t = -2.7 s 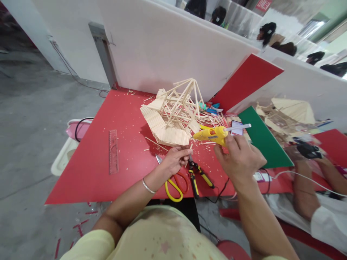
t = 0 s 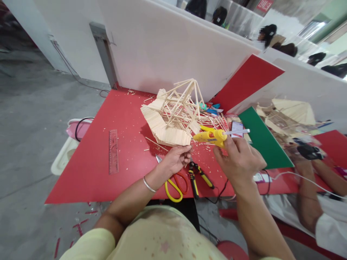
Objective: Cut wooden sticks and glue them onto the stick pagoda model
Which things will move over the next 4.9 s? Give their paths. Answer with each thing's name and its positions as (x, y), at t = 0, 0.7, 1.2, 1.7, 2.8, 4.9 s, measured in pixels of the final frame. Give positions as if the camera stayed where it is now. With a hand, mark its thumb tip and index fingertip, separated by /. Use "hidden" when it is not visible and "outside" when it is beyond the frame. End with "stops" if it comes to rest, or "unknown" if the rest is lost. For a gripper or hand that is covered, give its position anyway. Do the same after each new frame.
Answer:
yellow hot glue gun: (214, 136) (213, 136) (214, 136) (214, 136) (214, 137) (212, 146)
short wooden stick piece: (191, 144) (191, 144) (190, 144) (191, 144) (191, 147) (193, 162)
left hand: (193, 148)/(191, 149) (193, 148)/(190, 149) (191, 148)/(190, 149) (192, 147)/(189, 150) (192, 151)/(190, 150) (196, 166)/(196, 166)
right hand: (221, 147)/(224, 137) (220, 147)/(224, 136) (220, 146)/(224, 136) (221, 148)/(225, 136) (220, 148)/(225, 136) (204, 155)/(215, 150)

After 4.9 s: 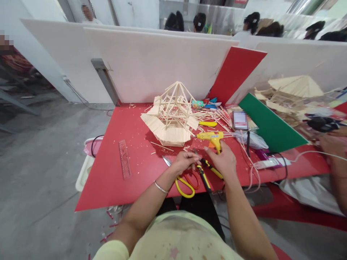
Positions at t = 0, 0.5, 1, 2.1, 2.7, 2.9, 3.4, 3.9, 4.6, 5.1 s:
yellow hot glue gun: (213, 137) (218, 146) (223, 154) (219, 150) (209, 140) (207, 141) (207, 143) (210, 146) (202, 148) (200, 147)
short wooden stick piece: (197, 156) (195, 152) (196, 152) (195, 151) (194, 149) (193, 149) (193, 149) (194, 149) (194, 151) (199, 158)
left hand: (200, 159)/(201, 159) (198, 151)/(195, 162) (197, 153)/(194, 162) (198, 151)/(197, 155) (197, 149)/(194, 152) (196, 149)/(194, 152) (196, 149)/(194, 152) (197, 150)/(195, 153) (199, 152)/(196, 154) (202, 159)/(196, 166)

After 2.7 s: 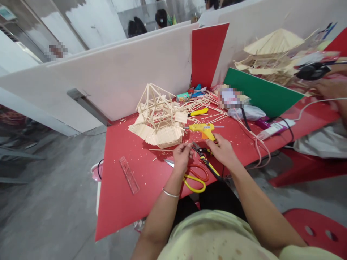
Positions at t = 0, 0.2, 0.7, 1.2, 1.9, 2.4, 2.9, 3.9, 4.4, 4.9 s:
yellow hot glue gun: (204, 129) (203, 130) (203, 132) (207, 135) (200, 139) (197, 138) (225, 130) (223, 134) (225, 137) (225, 137)
short wooden stick piece: (190, 144) (189, 143) (189, 144) (189, 143) (191, 146) (198, 151) (200, 150) (195, 149) (187, 154) (174, 153)
left hand: (192, 143)/(192, 146) (192, 143)/(192, 146) (192, 143)/(192, 146) (192, 143)/(192, 147) (195, 145)/(194, 147) (201, 151)/(198, 159) (200, 150)/(203, 153) (196, 148)/(199, 150) (189, 151)/(187, 159) (178, 153)/(178, 156)
right hand: (208, 140)/(208, 140) (207, 141)/(207, 142) (206, 143)/(206, 145) (210, 147)/(210, 148) (207, 151)/(206, 147) (204, 148)/(204, 142) (225, 141)/(228, 138) (214, 148)/(212, 141) (202, 163)/(197, 156) (204, 156)/(202, 151)

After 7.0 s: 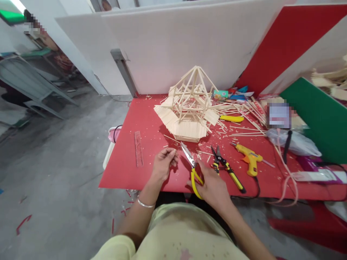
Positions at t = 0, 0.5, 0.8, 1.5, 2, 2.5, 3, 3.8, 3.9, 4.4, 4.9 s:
scissors with yellow and red handles: (194, 168) (190, 171) (188, 169) (181, 172) (180, 171) (180, 172) (182, 170) (183, 171) (183, 172) (185, 165) (189, 172)
short wooden stick piece: (173, 150) (175, 156) (173, 156) (167, 160) (165, 158) (166, 158) (167, 156) (167, 158) (168, 159) (168, 156) (187, 156)
left hand: (176, 152)/(175, 152) (178, 158)/(179, 159) (177, 158)/(176, 160) (170, 160)/(169, 163) (169, 158)/(168, 162) (169, 158)/(168, 162) (171, 158)/(171, 161) (172, 161)/(172, 163) (171, 161)/(172, 163) (170, 155)/(169, 160) (187, 157)/(185, 161)
right hand: (192, 179)/(197, 161) (189, 178)/(192, 163) (186, 177)/(189, 162) (184, 178)/(181, 167) (181, 176)/(180, 165) (181, 175)/(180, 170) (183, 175)/(182, 164) (185, 177)/(182, 169) (185, 177)/(183, 170) (187, 171)/(188, 162) (191, 161)/(187, 156)

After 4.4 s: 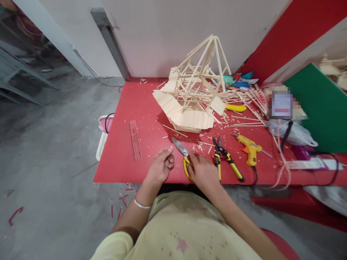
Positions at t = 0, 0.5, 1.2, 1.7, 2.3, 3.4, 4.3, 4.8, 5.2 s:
scissors with yellow and red handles: (186, 157) (191, 164) stops
short wooden stick piece: (171, 149) (192, 149) (215, 125) (214, 123) (208, 146) hidden hidden hidden hidden
thin wooden stick: (205, 144) (205, 144) (205, 144) (205, 144) (205, 144) (205, 144) (210, 136) (212, 135) (211, 129)
left hand: (173, 148)/(171, 153) (192, 150)/(189, 154) (208, 126)/(212, 130) (212, 121)/(210, 127) (182, 141)/(182, 143) (206, 146)/(201, 146) (217, 136)/(211, 139) (220, 134)/(215, 137) (213, 126)/(212, 132)
right hand: (190, 163)/(190, 153) (198, 154)/(192, 149) (219, 133)/(217, 128) (216, 130)/(218, 126) (209, 148)/(209, 146) (224, 157)/(220, 154) (216, 141)/(212, 139) (219, 138)/(214, 137) (218, 132)/(213, 133)

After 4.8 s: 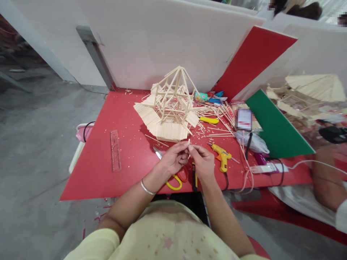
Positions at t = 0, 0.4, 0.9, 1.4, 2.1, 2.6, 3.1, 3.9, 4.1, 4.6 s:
black and yellow snips: (195, 172) (195, 172) (195, 172) (195, 172) (195, 172) (205, 166) (208, 166) (199, 162) stops
thin wooden stick: (189, 144) (188, 139) (189, 137) (188, 137) (190, 153) (191, 154) (190, 154) (153, 159) stops
left hand: (190, 145)/(187, 147) (186, 138)/(185, 143) (188, 136)/(185, 140) (188, 136)/(185, 140) (192, 155)/(188, 154) (191, 159)/(187, 155) (188, 158)/(185, 154) (153, 160)/(152, 157) (157, 162)/(157, 160) (157, 163)/(159, 166)
right hand: (190, 148)/(188, 147) (190, 143)/(186, 143) (190, 140)/(187, 142) (190, 140)/(187, 142) (195, 167)/(198, 159) (200, 178)/(208, 164) (197, 176)/(203, 163) (168, 182)/(174, 164) (166, 178)/(170, 161) (163, 176)/(168, 162)

